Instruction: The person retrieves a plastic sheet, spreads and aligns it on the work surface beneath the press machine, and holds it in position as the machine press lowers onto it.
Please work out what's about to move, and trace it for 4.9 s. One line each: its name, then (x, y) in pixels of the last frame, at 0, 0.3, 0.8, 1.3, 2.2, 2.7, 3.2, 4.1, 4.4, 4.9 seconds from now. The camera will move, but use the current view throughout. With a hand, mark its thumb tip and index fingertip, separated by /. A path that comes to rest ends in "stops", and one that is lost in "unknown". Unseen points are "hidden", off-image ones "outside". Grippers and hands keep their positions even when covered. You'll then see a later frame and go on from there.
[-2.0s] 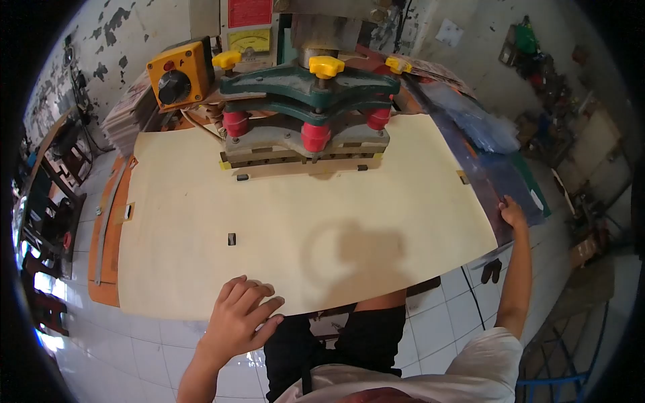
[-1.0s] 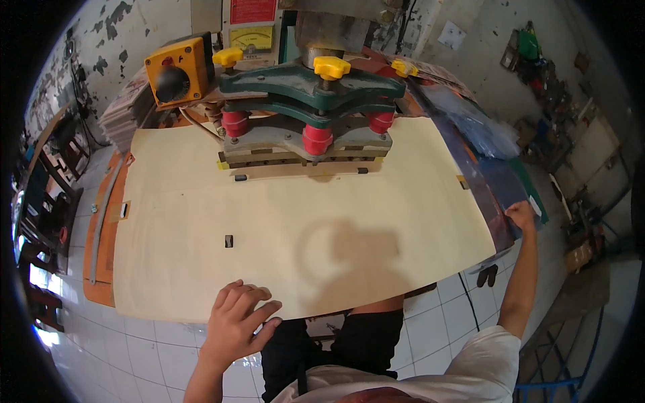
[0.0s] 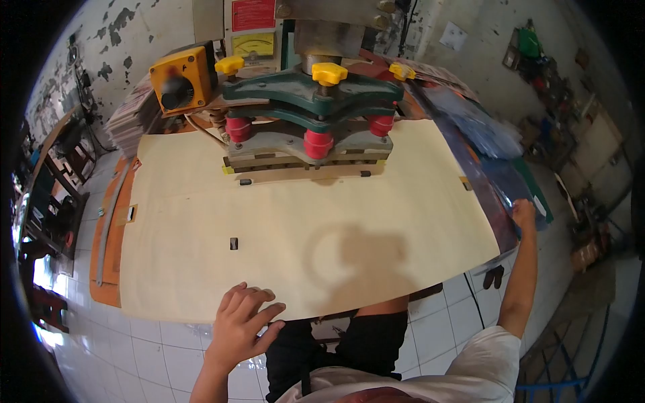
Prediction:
right hand: (518, 209)/(513, 206) (520, 211)/(517, 206) (521, 212)/(521, 207) (521, 212)/(520, 208) (519, 213)/(518, 208) (520, 213)/(520, 209) (522, 212)/(523, 201) (528, 217)/(525, 211) (532, 215)/(531, 208) (542, 196)/(541, 193)

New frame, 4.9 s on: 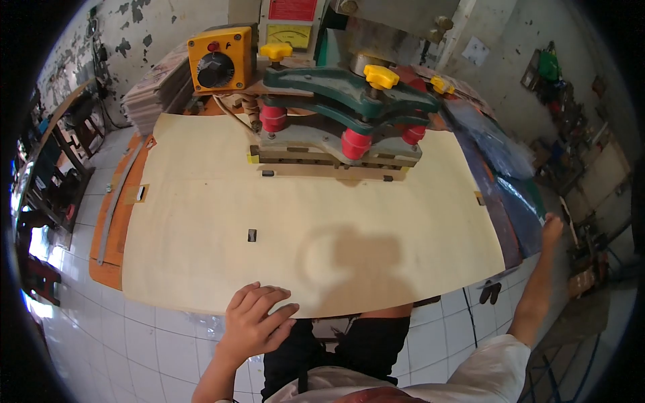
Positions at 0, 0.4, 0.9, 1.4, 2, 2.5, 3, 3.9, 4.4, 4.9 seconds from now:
right hand: (549, 218)/(548, 215) (560, 201)/(561, 199) (559, 208)/(562, 207) (538, 240)/(547, 242) (536, 244)/(543, 242) (536, 245)/(537, 246) (540, 244)/(542, 244) (557, 194)/(555, 197) (534, 233)/(531, 236) (532, 234)/(530, 236)

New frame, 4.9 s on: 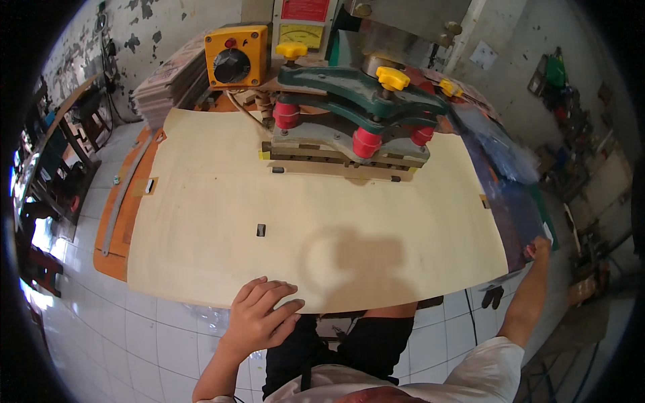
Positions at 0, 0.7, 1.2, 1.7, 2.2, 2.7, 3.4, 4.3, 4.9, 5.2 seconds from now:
clear plastic sheet: (521, 213) (521, 207) (521, 207) (520, 207) (527, 205) (524, 202) (529, 207) (525, 211) (524, 200) (521, 200)
right hand: (536, 239)/(533, 241) (533, 237)/(532, 228) (538, 228)/(536, 227) (534, 227)/(534, 228) (541, 222)/(538, 221) (536, 222)/(533, 221) (529, 220)/(530, 228) (536, 235)/(538, 226) (525, 215)/(524, 219) (523, 216)/(523, 220)

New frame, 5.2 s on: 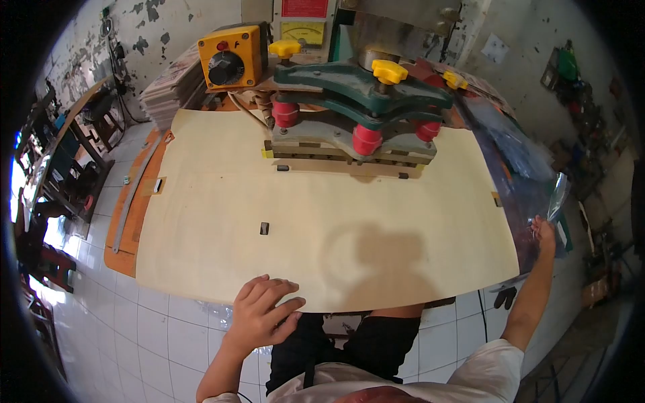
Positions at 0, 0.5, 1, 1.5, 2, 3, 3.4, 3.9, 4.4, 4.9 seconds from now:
clear plastic sheet: (534, 197) (540, 201) (542, 200) (538, 196) (545, 199) (557, 172) (580, 151) (566, 155) (397, 265) (371, 258)
left hand: (296, 310)/(299, 304) (295, 311)/(300, 304) (293, 311)/(299, 304) (296, 311)/(299, 304) (294, 311)/(299, 304) (294, 311)/(299, 305) (294, 313)/(299, 306) (294, 311)/(299, 304) (338, 363)/(341, 327) (319, 327)/(297, 288)
right hand: (537, 215)/(536, 219) (543, 224)/(544, 221) (540, 220)/(540, 216) (532, 218)/(532, 224) (546, 211)/(537, 216) (572, 173)/(567, 176) (583, 151)/(577, 151) (569, 154)/(558, 159) (386, 307)/(365, 296) (367, 321)/(358, 290)

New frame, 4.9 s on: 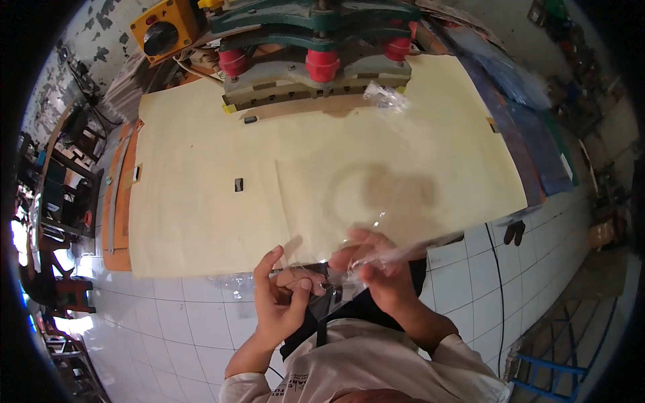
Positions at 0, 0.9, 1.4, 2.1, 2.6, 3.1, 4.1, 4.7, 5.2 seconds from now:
clear plastic sheet: (353, 196) (310, 184) (315, 186) (303, 190) (303, 184) (320, 190) stops
left hand: (308, 283)/(277, 242) (226, 169)/(229, 169) (221, 171)/(227, 169) (222, 169)/(226, 164) (217, 168)/(220, 164) (232, 172)/(235, 166) (242, 163)/(246, 160) (244, 164)/(249, 158) (244, 162)/(249, 156)
right hand: (357, 270)/(345, 234) (375, 146)/(366, 153) (417, 171)/(393, 167) (391, 144)/(371, 144) (388, 159)/(372, 161) (411, 151)/(391, 150) (384, 130)/(381, 129) (383, 128)/(382, 130) (386, 123)/(383, 127)

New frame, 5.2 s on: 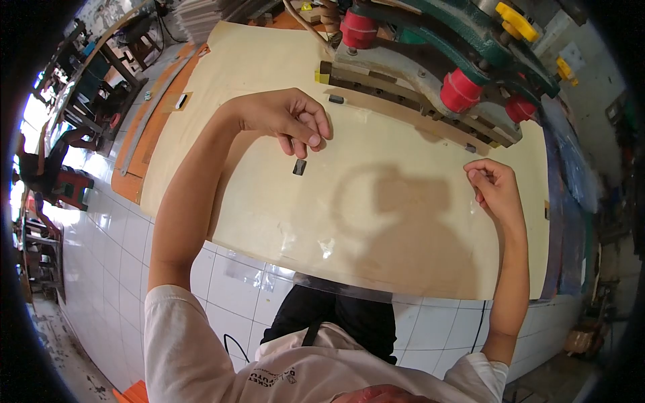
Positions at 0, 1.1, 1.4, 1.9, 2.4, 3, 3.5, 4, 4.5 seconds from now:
left hand: (316, 145)/(323, 139) (321, 135)/(329, 132) (320, 136)/(327, 134) (320, 133)/(328, 133) (323, 144)/(330, 144) (327, 130)/(316, 136) (327, 134)/(330, 117) stops
right hand: (469, 170)/(465, 171) (471, 172)/(465, 170) (472, 175)/(467, 168) (469, 191)/(461, 175) (469, 192)/(460, 174) (469, 180)/(465, 170) (468, 177)/(465, 171) stops

